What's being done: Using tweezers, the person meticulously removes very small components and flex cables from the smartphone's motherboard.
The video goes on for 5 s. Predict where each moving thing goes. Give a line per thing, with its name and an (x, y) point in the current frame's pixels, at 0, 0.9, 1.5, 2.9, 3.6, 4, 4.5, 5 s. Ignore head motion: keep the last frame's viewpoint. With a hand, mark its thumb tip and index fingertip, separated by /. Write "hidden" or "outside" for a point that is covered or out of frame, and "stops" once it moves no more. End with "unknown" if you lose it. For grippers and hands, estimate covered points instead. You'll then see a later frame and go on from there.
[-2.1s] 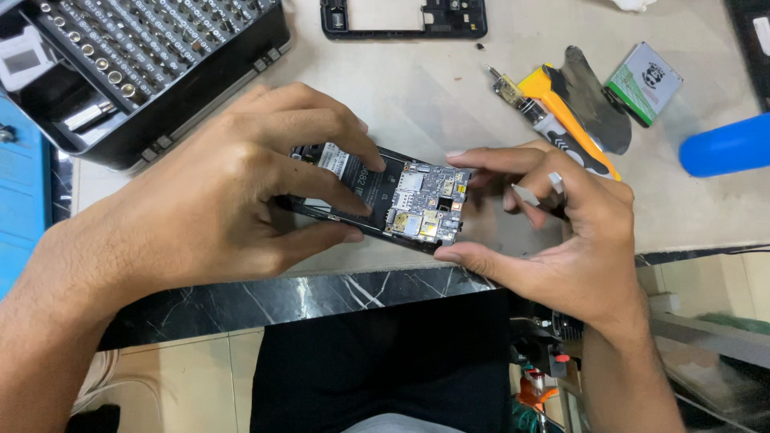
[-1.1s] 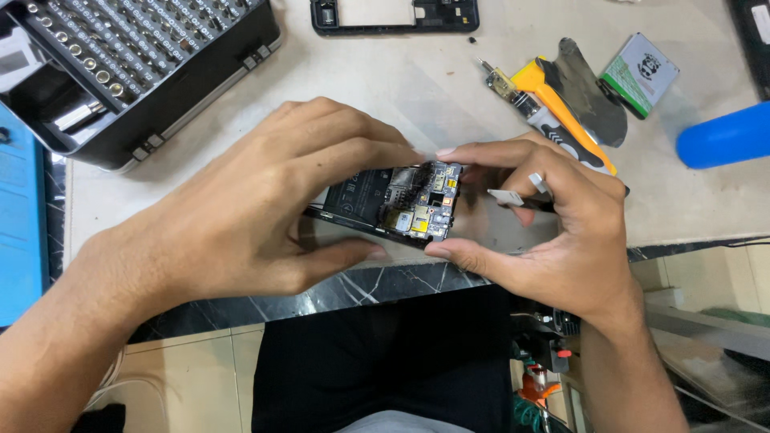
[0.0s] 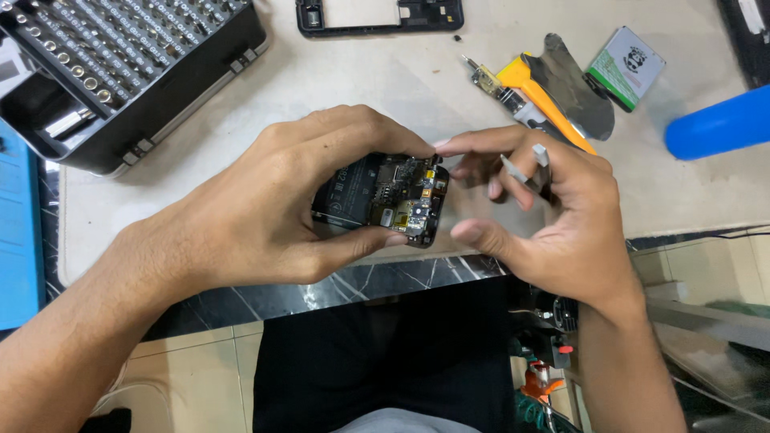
smartphone motherboard: (405, 195) (383, 177) (389, 182) (388, 186) (387, 188) (398, 198) (406, 205) (413, 207)
metal tweezers with white tips: (533, 183) (547, 168) (540, 169) (473, 203) (494, 204) (518, 220) (511, 226) (509, 226)
opened black smartphone body with battery: (349, 192) (360, 183) (365, 183) (367, 182) (361, 184) (366, 193) (366, 200) (371, 202)
left hand: (389, 239)/(429, 154) (379, 226)/(413, 126) (387, 236)/(411, 132) (384, 215)/(403, 162) (393, 213)/(410, 161) (404, 228)/(435, 169) (407, 238)/(445, 173) (417, 262)/(441, 183)
right hand: (458, 227)/(528, 211) (492, 169)/(540, 198) (486, 171)/(535, 198) (440, 204)/(458, 193) (462, 208)/(486, 197) (489, 220)/(507, 213) (483, 220)/(497, 217) (481, 219)/(498, 218)

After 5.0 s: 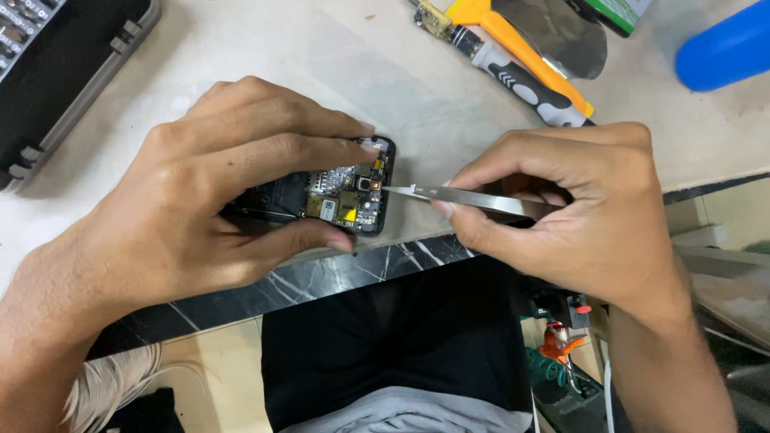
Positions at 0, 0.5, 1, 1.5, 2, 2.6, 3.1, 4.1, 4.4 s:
smartphone motherboard: (343, 192) (347, 187) (344, 184) (341, 181) (339, 181) (332, 176) (324, 178) (330, 183) (332, 183)
metal tweezers with white tips: (472, 200) (474, 201) (483, 191) (502, 136) (468, 136) (486, 94) (416, 121) (410, 120) (408, 115)
opened black smartphone body with battery: (289, 192) (291, 194) (287, 181) (280, 182) (274, 179) (281, 179) (286, 177) stops
left hand: (358, 255)/(373, 160) (359, 248)/(373, 168) (350, 239)/(360, 140) (345, 233)/(359, 133) (345, 235)/(356, 116) (341, 224)/(353, 113) (333, 225)/(343, 117) (334, 231)/(350, 121) (330, 226)/(354, 121)
right hand: (438, 194)/(458, 191) (436, 199)/(455, 193) (451, 186)/(473, 185) (484, 165)/(489, 155) (394, 171)/(409, 156) (458, 109)/(487, 121) (388, 139)/(425, 141) (372, 134)/(414, 131) (373, 125)/(417, 124)

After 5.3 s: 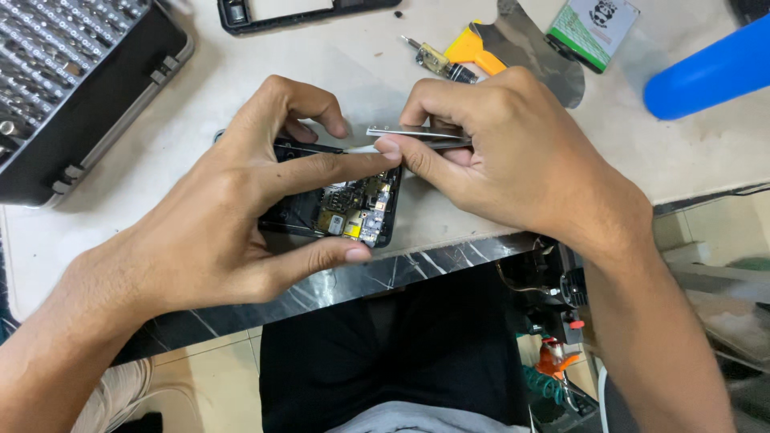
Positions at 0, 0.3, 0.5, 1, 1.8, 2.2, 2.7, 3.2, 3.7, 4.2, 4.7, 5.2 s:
smartphone motherboard: (355, 204) (357, 203) (357, 204) (358, 198) (359, 199) (359, 199) (358, 199) (357, 200) (356, 199) (357, 198) (349, 195) (346, 185)
metal tweezers with white tips: (415, 135) (415, 132) (415, 129) (415, 130) (480, 151) (470, 159) (468, 154) (453, 150) (447, 148) (463, 128) (413, 212) (418, 188)
opened black smartphone body with battery: (303, 202) (302, 204) (301, 205) (302, 196) (307, 199) (308, 199) (306, 199) (304, 196) (302, 198) (302, 197) (285, 199) (295, 185)
left hand: (365, 259)/(388, 161) (368, 255)/(389, 159) (369, 255)/(388, 157) (370, 253)/(381, 144) (370, 241)/(388, 159) (371, 241)/(387, 157) (369, 244)/(386, 159) (366, 243)/(388, 160) (365, 245)/(384, 160) (368, 250)/(384, 154) (255, 184)/(302, 178) (266, 233)/(260, 200)
right hand: (385, 143)/(416, 148) (388, 140)/(414, 148) (386, 138)/(413, 150) (386, 139)/(410, 147) (459, 169)/(472, 153) (445, 176)/(457, 161) (451, 171)/(461, 154) (448, 158)/(439, 148) (447, 155)/(436, 148) (466, 123)/(459, 122) (417, 209)/(407, 197) (371, 204)/(427, 195)

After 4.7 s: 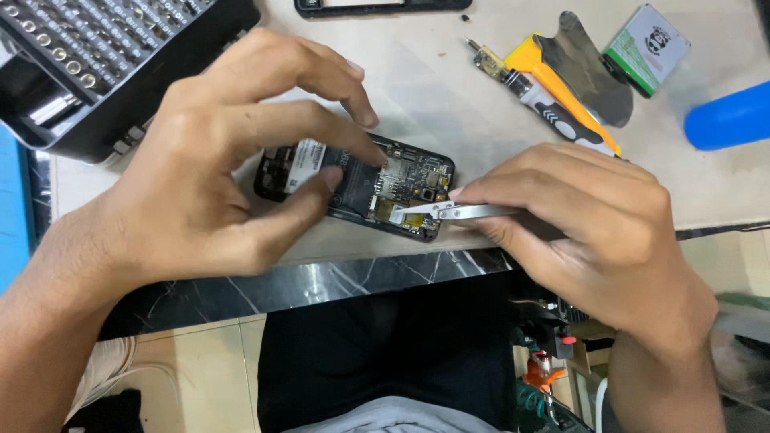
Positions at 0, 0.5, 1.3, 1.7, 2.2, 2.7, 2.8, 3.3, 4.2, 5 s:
metal tweezers with white tips: (469, 210) (477, 188) (426, 283) (390, 311) (383, 323) (376, 318) (374, 316) (386, 315) (374, 314) (382, 321)
opened black smartphone body with battery: (355, 184) (354, 172) (349, 168) (337, 167) stops
left hand: (328, 166)/(376, 165) (319, 216)/(318, 183) (309, 218)/(313, 204) (297, 227)/(277, 216) (296, 219)/(290, 200) (290, 206)/(278, 216) (297, 203)/(272, 217) (297, 191)/(280, 208) (310, 240)/(287, 199) (296, 248)/(307, 208)
right hand: (473, 208)/(465, 195) (427, 199)/(484, 196) (358, 228)/(416, 253) (338, 220)/(391, 256) (347, 229)/(397, 276) (342, 221)/(390, 267) (345, 218)/(378, 253) (337, 218)/(383, 254) (343, 219)/(384, 249) (360, 229)/(391, 257)

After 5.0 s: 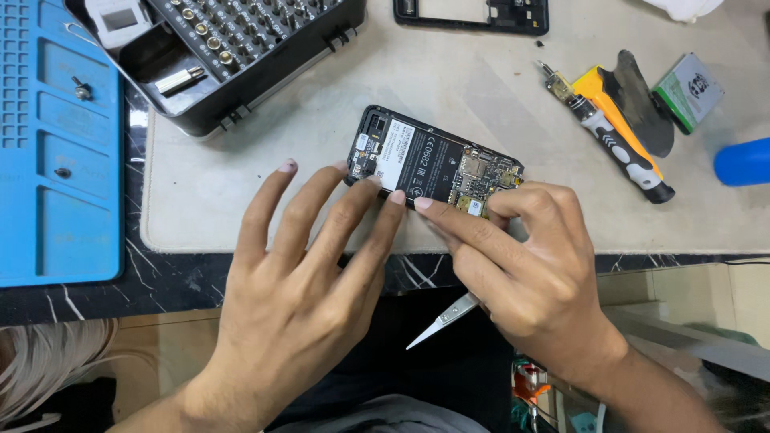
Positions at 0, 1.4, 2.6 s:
metal tweezers with white tips: (457, 310) (479, 332) (530, 359)
left hand: (383, 234)/(399, 197) (383, 252)/(397, 198) (427, 272)/(450, 203)
right hand: (442, 223)/(466, 252) (450, 248)/(479, 274) (497, 269)/(545, 323)

